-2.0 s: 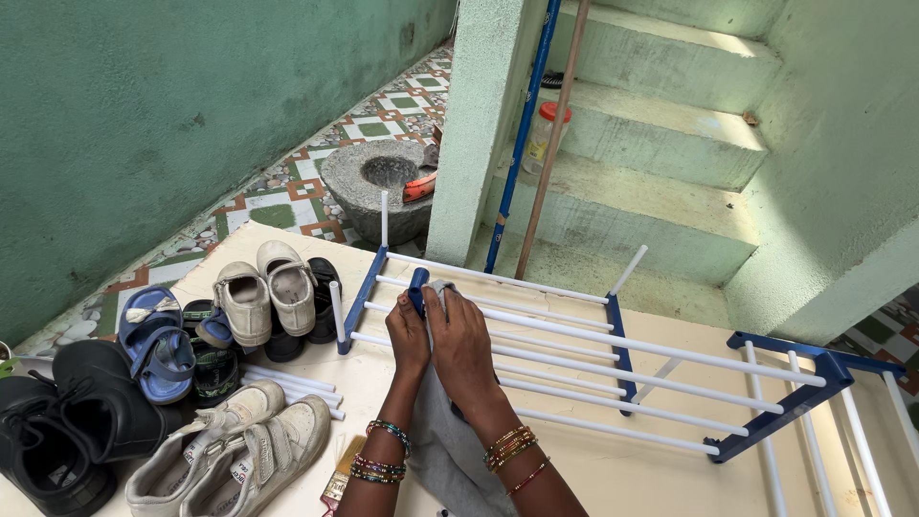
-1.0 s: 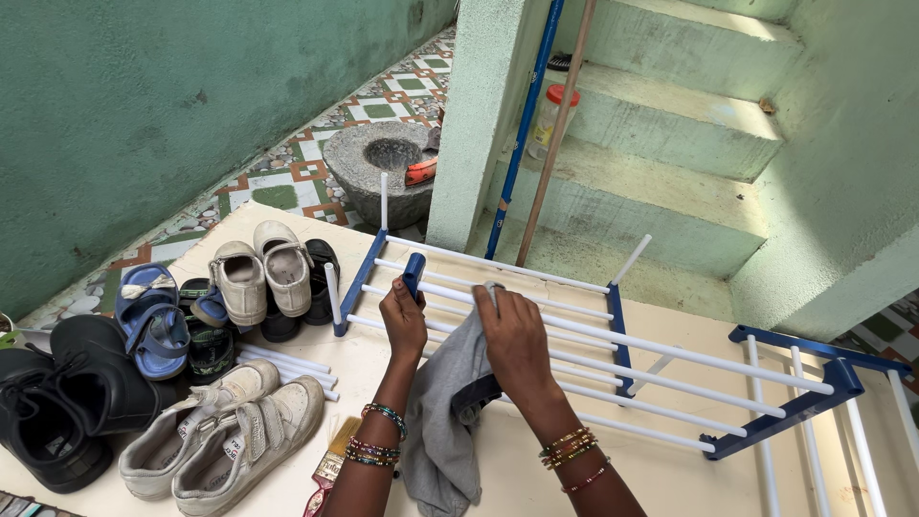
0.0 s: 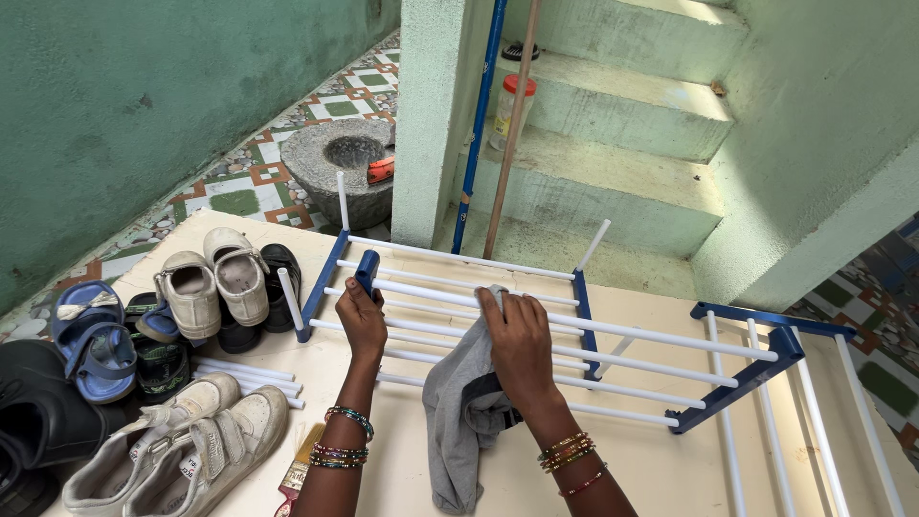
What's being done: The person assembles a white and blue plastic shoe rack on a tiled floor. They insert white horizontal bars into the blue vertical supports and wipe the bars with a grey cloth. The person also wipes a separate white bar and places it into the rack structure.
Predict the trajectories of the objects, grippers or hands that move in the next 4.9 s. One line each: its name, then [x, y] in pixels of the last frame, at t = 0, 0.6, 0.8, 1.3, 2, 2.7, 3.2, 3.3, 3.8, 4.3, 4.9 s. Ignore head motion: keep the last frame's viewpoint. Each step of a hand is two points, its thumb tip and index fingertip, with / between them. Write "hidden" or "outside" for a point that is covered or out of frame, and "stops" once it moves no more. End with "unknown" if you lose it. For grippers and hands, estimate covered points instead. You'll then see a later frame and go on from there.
grey cloth: [465, 396] [672, 443] [663, 435] [574, 382] [454, 396] [651, 440] [484, 405] [434, 412] [435, 414] [434, 411] [478, 417]
right hand: [505, 318]/[484, 287] [743, 368]/[743, 335] [719, 355]/[717, 323] [518, 316]/[508, 286] [527, 318]/[516, 289] [707, 360]/[716, 341] [416, 333]/[424, 306] [387, 320]/[394, 292] [447, 336]/[454, 314] [427, 331]/[431, 305] [558, 359]/[560, 331]

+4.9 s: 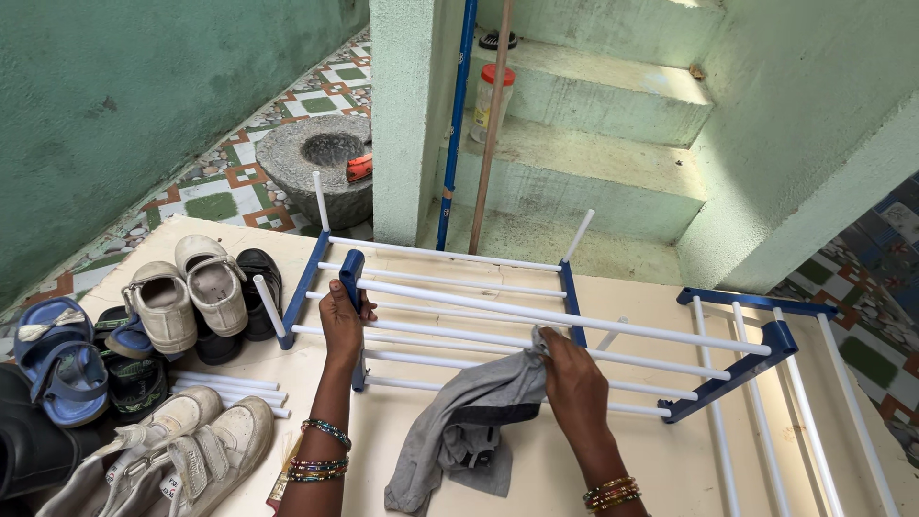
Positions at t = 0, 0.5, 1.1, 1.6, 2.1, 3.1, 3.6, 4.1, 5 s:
grey cloth: [467, 419] [475, 436] [556, 432] [590, 438] [577, 441] [487, 429] [480, 421] [501, 445] [485, 433]
right hand: [545, 356]/[546, 329] [498, 352]/[488, 321] [675, 384]/[670, 348] [560, 356]/[556, 327] [629, 368]/[629, 339] [415, 338]/[404, 313] [374, 354]/[373, 335] [533, 382]/[530, 353] [528, 385]/[520, 353]

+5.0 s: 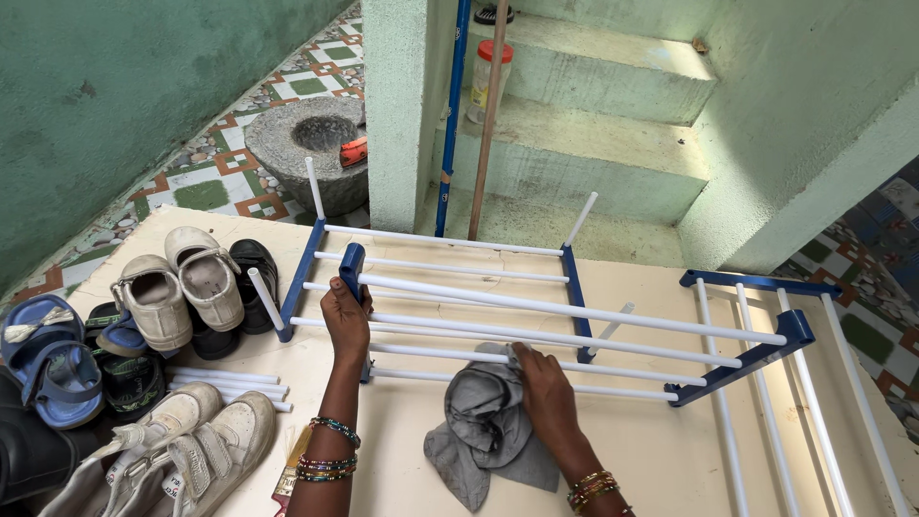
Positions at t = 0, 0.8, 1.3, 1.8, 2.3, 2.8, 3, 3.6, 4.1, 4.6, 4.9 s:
grey cloth: [485, 424] [478, 416] [534, 420] [513, 433] [581, 434] [591, 437] [581, 436] [503, 424] [459, 430] [452, 450] [452, 463]
white and blue shoe rack shelf: [543, 336] [545, 332] [538, 339] [530, 338] [523, 338] [528, 340] [535, 339] [544, 334] stops
right hand: [527, 374]/[519, 343] [411, 368]/[393, 329] [640, 390]/[635, 353] [586, 393]/[580, 347] [682, 400]/[690, 369] [697, 416]/[702, 383] [666, 396]/[662, 362] [393, 352]/[385, 330] [480, 406]/[457, 379] [450, 434]/[440, 422] [448, 413]/[443, 398]

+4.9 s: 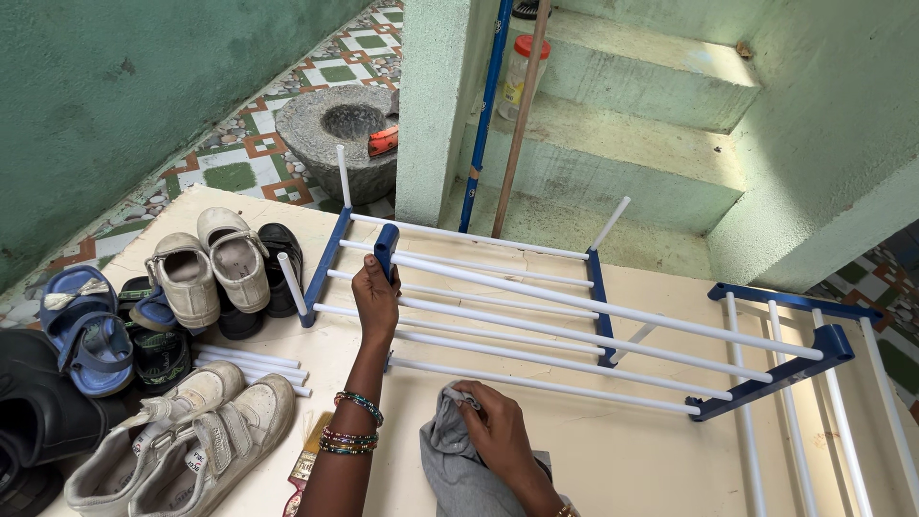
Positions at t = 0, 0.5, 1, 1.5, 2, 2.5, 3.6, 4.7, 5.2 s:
grey cloth: [467, 460] [487, 443] [481, 453] [459, 450] [529, 465] [519, 465] [521, 442] [427, 446] [579, 440]
right hand: [466, 409]/[462, 394] [407, 376]/[397, 350] [488, 384]/[485, 363] [459, 387]/[452, 361] [571, 398]/[571, 376] [567, 404]/[563, 380] [625, 417]/[615, 388] [452, 380]/[438, 357] [704, 457]/[705, 436]

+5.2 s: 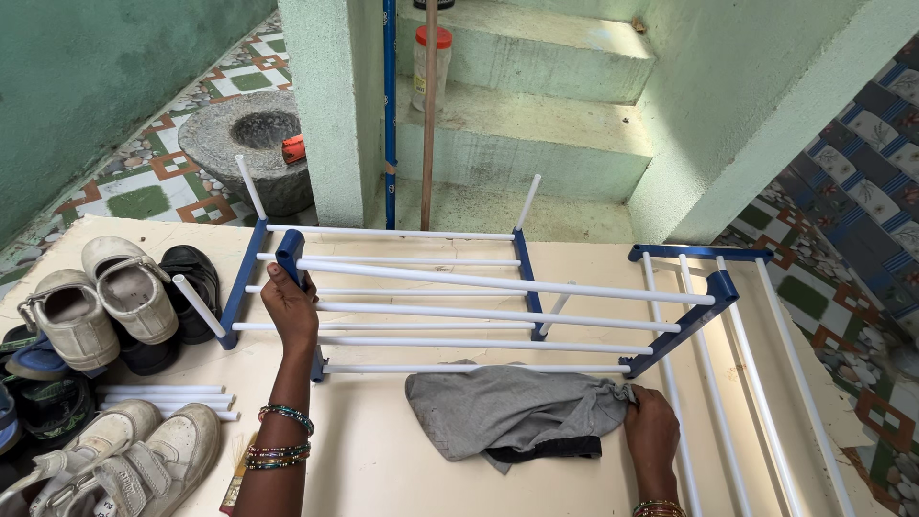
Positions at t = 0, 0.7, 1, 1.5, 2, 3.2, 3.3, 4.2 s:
grey cloth: [514, 412] [525, 418] [525, 418] [525, 418] [524, 409] [342, 367] [344, 363] [338, 373]
white and blue shoe rack shelf: [488, 320] [503, 385] [503, 359] [474, 317] [463, 312] [487, 303] [490, 305] [476, 305]
left hand: [270, 264]/[306, 288] [202, 347]/[249, 349] [211, 385]/[238, 306] [255, 282]/[263, 297] [284, 276]/[282, 293] [300, 300]/[302, 289] [302, 301]/[302, 295] [298, 289]/[296, 304]
right hand: [633, 406]/[633, 387] [778, 389]/[724, 379] [778, 406]/[771, 383] [659, 315]/[663, 289] [649, 395]/[642, 364] [277, 303]/[246, 255] [273, 295]/[242, 261] [316, 299]/[296, 260]

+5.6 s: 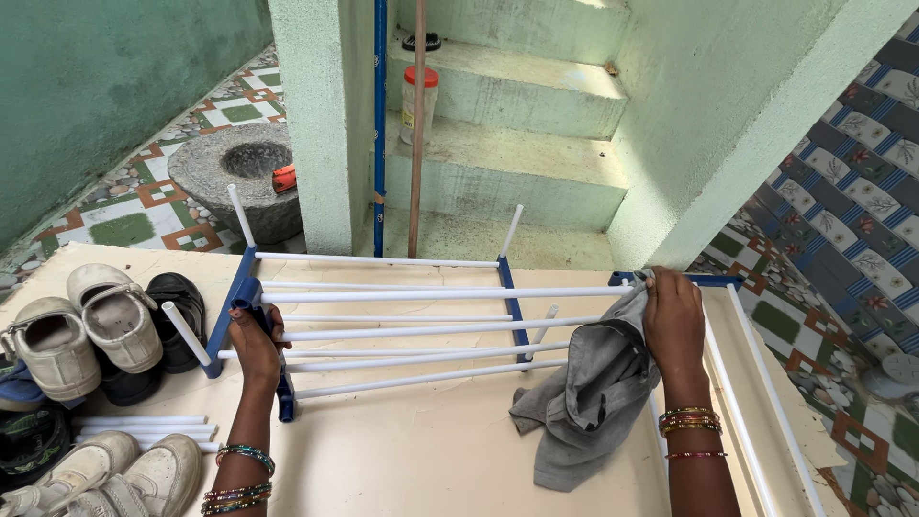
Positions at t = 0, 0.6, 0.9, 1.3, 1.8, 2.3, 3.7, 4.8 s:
grey cloth: [592, 388] [608, 380] [622, 396] [590, 403] [595, 398] [596, 402] [587, 405] [585, 411]
left hand: [228, 309]/[278, 321] [227, 310]/[275, 323] [228, 304]/[276, 320] [227, 296]/[273, 314] stops
right hand: [654, 280]/[659, 268] [710, 320]/[695, 317] [728, 348]/[731, 351] [640, 347]/[655, 350] [653, 330]/[663, 318] [644, 336]/[656, 317] [634, 345]/[635, 319] [617, 360]/[616, 330]

